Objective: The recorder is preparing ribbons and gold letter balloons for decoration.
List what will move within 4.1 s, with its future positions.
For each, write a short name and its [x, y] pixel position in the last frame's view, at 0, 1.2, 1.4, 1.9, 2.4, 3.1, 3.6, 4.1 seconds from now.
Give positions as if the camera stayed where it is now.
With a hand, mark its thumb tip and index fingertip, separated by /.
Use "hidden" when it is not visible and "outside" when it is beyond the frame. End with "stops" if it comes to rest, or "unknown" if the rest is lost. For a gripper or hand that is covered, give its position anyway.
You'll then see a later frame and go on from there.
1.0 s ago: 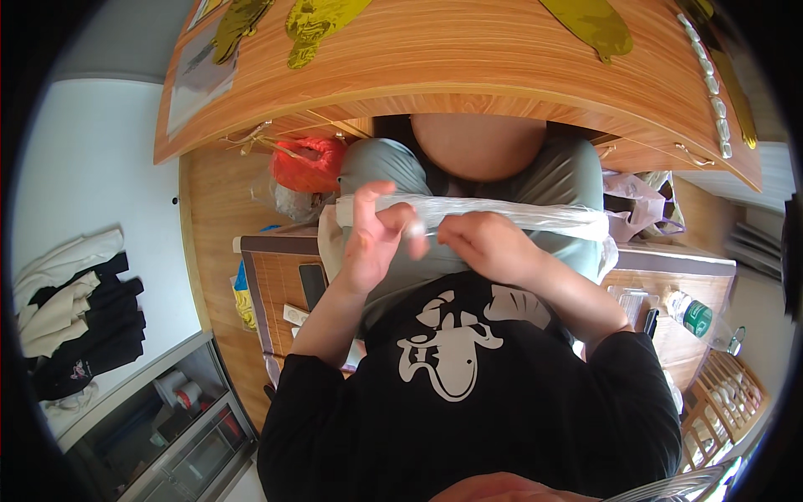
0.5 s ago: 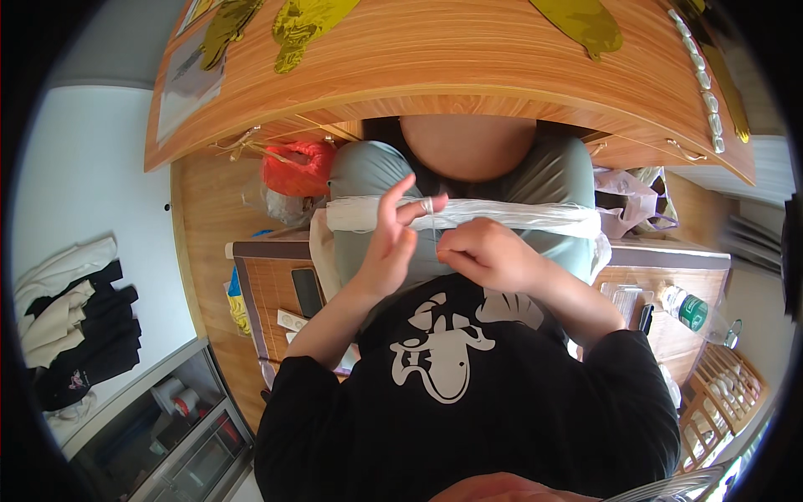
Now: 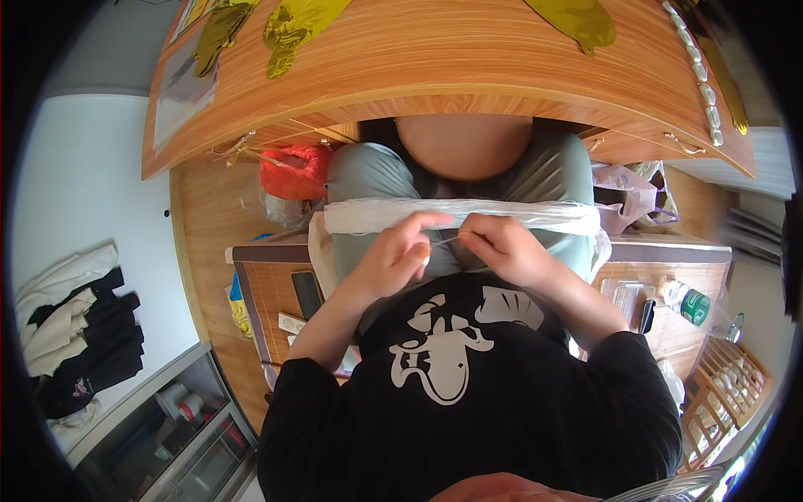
small white ribbon coil: hidden [449, 212] [454, 223] [458, 249] [460, 257] [436, 226] [525, 171] outside
left hand: [421, 252]/[429, 203] [443, 219]/[433, 173] [449, 229]/[447, 188] [464, 260]/[461, 198] [457, 269]/[457, 197] [434, 238]/[408, 175] [403, 230]/[383, 177] [322, 297]/[292, 290]
right hand: [466, 245]/[463, 246] [465, 222]/[464, 217] [475, 221]/[473, 217] [458, 229]/[458, 243] [457, 243]/[463, 254] [446, 226]/[424, 216] [544, 170]/[542, 163] [655, 4]/[653, 0]

